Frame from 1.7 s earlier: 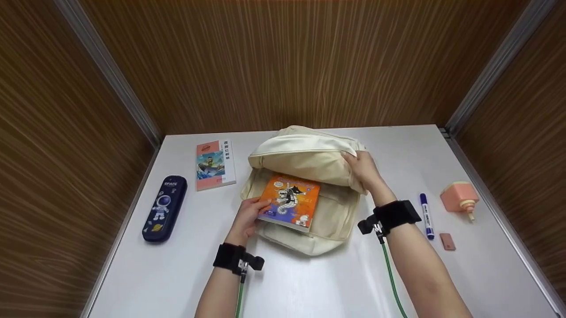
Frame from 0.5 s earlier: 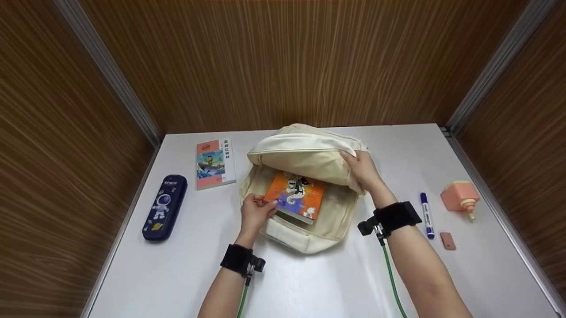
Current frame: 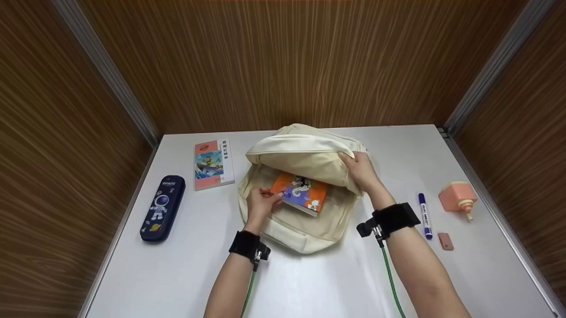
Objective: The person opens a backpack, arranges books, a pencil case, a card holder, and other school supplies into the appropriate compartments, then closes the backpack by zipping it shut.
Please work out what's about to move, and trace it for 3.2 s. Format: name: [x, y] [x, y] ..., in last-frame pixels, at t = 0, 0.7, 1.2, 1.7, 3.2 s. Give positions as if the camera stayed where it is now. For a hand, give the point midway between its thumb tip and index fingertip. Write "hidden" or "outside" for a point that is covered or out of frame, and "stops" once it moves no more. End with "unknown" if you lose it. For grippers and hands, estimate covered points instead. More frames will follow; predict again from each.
left hand: [282, 192] [282, 189] [293, 215] [288, 211] [229, 187]

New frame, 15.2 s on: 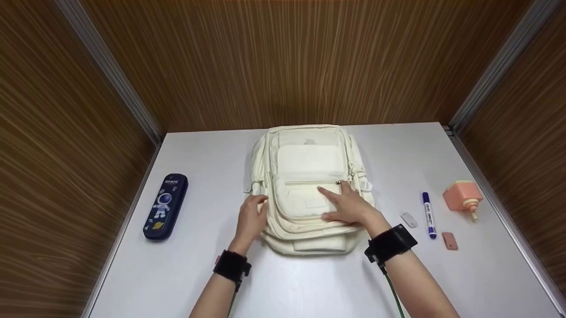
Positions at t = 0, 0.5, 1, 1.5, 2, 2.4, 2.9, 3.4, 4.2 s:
left hand: [273, 198] [252, 185] [254, 187] [255, 190] [256, 185] [256, 187] [255, 198] [256, 208] [256, 216]
right hand: [324, 199] [324, 200] [324, 200] [323, 199] [321, 191] stops

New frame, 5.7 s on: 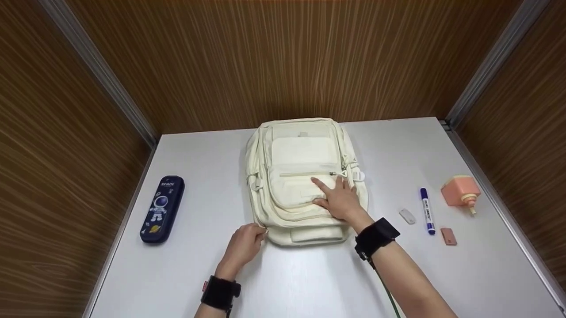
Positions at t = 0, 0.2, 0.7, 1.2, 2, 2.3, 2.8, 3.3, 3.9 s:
left hand: [270, 234] [268, 231] [266, 230] [272, 233] [258, 215] [259, 214] [259, 208] stops
right hand: [318, 186] [318, 188] [280, 222] [272, 234] [269, 237] [272, 234] [287, 229] [303, 230] [330, 232]

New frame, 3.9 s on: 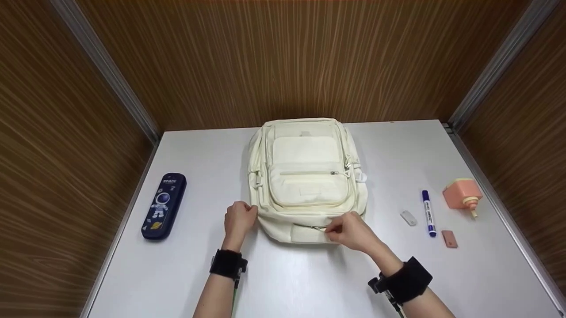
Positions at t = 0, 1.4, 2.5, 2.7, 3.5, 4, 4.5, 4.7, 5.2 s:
left hand: [258, 207] [300, 217] [319, 215] [317, 217] [318, 221] [329, 220] [328, 222] stops
right hand: [331, 232] [343, 226] [352, 225] [359, 223] [372, 215] [372, 217] [377, 207] [376, 203] [373, 191]

